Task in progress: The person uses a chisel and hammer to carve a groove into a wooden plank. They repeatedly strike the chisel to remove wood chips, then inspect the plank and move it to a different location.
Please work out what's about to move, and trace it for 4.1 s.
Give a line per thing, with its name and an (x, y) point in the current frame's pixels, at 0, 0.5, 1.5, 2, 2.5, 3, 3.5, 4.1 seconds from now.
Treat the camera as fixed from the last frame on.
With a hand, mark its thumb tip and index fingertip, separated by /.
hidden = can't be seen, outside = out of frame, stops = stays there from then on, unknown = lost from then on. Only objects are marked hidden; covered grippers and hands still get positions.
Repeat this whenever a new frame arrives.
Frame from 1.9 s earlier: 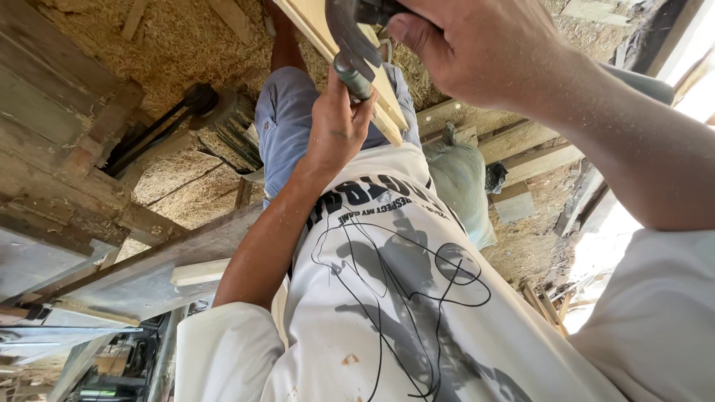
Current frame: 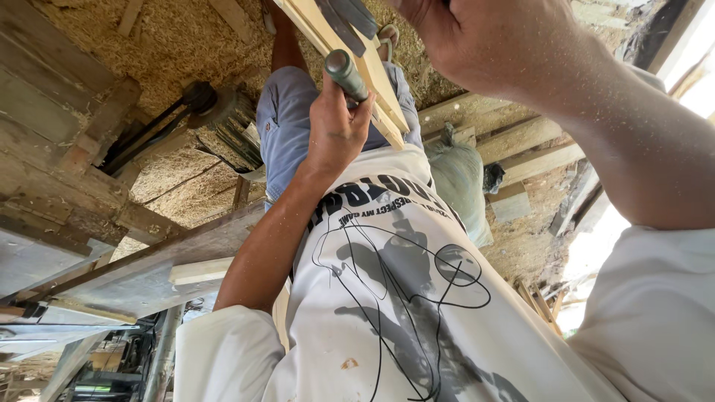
green-handled chisel: (347, 76) (362, 89) (362, 87) (362, 84) (362, 81) (370, 102) (376, 94) (346, 80)
black-handled claw hammer: hidden (340, 25) (386, 31) (377, 71) (381, 49) (387, 54) (381, 79) (407, 64)
left hand: (373, 97)/(353, 70) (376, 101)/(360, 74) (382, 103)/(365, 78) (387, 113)/(379, 97) (386, 110)/(371, 90) (387, 114)/(374, 91) (391, 125)/(384, 118) (383, 108)/(366, 95)

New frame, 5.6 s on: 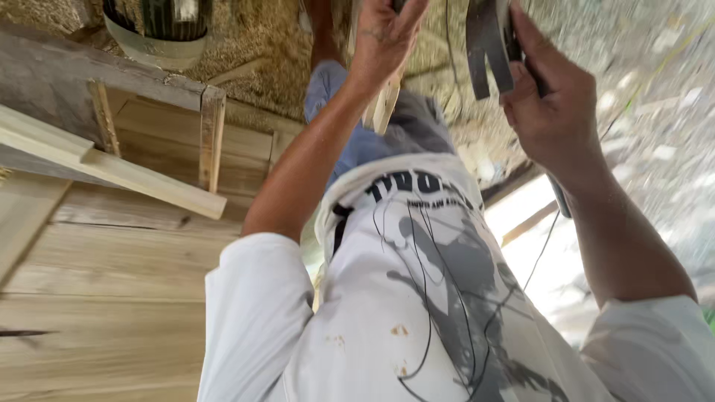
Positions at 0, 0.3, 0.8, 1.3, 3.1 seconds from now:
green-handled chisel: (398, 4) outside outside outside outside
black-handled claw hammer: (505, 42) (497, 28) (500, 12) outside hidden
left hand: outside/(424, 4) outside outside outside outside
right hand: (510, 71)/(516, 20) (509, 51)/outside (508, 36)/outside (495, 19)/outside outside

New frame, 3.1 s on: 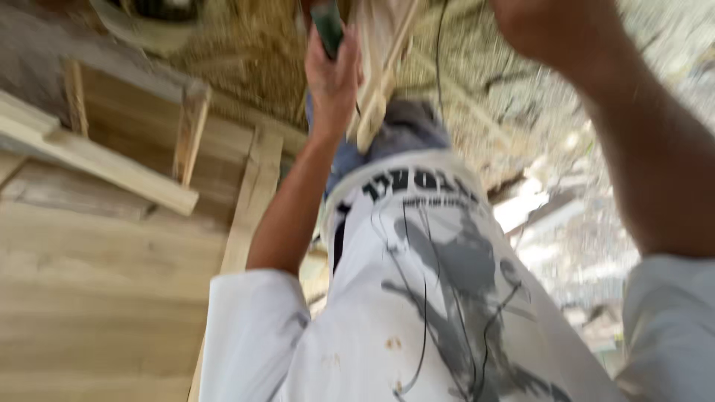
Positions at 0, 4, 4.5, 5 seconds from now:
green-handled chisel: (328, 30) (362, 67) (337, 70) hidden
left hand: (353, 36)/(350, 43) (388, 69)/(384, 67) (365, 74)/(358, 69) (385, 82)/(379, 83)

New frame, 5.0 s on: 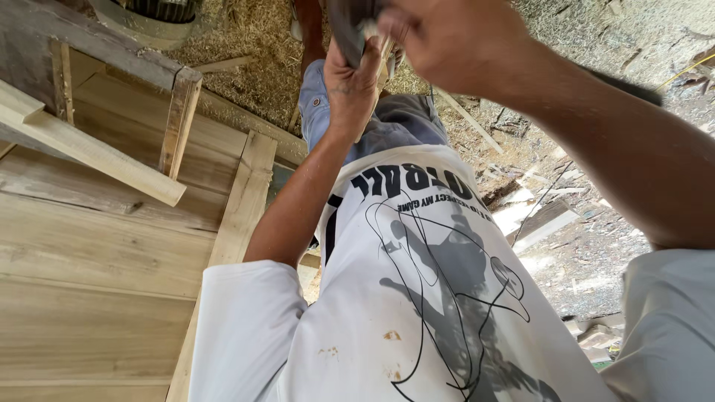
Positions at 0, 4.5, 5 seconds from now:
green-handled chisel: hidden (320, 62) (353, 59)
left hand: (377, 48)/(371, 48) (343, 65)/(338, 70) (371, 71)/(362, 46)

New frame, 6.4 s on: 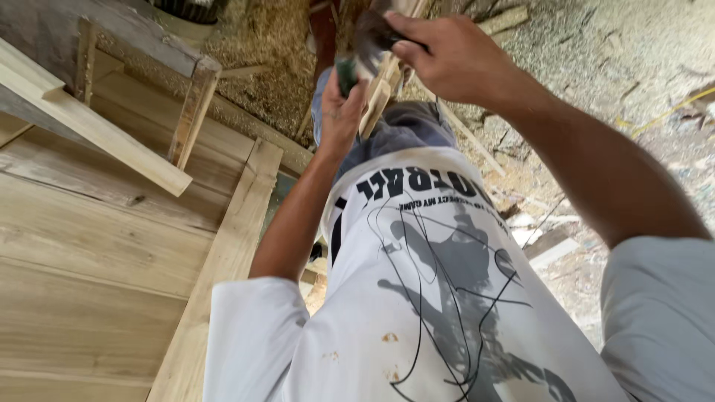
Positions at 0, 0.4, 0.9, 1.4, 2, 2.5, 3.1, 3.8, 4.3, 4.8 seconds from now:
green-handled chisel: (346, 76) (298, 106) (275, 140) (94, 115) (45, 96) outside outside outside outside outside
black-handled claw hammer: (385, 39) (544, 82) (472, 114) (404, 68) (45, 52) (13, 43) (45, 54) stops
left hand: (367, 77)/(362, 75) (311, 122)/(307, 117) (284, 158)/(271, 164) (94, 131)/(71, 143) (48, 94)/(14, 98) outside outside outside (22, 33)/(3, 21) outside
right hand: (400, 42)/(396, 19) (511, 83)/(518, 93) (468, 125)/(471, 130) (402, 85)/(404, 88) (92, 78)/(77, 61) (19, 58)/outside (155, 27)/(155, 4) (313, 34)/(323, 15) outside/(412, 20) outside

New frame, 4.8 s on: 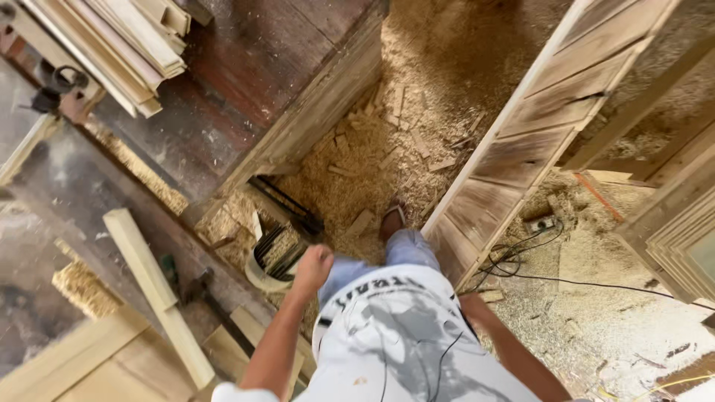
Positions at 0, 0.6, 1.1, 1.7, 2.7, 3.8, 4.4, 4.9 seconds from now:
left hand: (330, 255)/(326, 252) (341, 188)/(343, 181) (401, 84)/(399, 89) (427, 27)/(418, 42) outside outside outside outside
right hand: (449, 302)/(452, 315) (538, 233)/(529, 236) (596, 140)/(584, 146) outside/(683, 13) outside outside outside outside

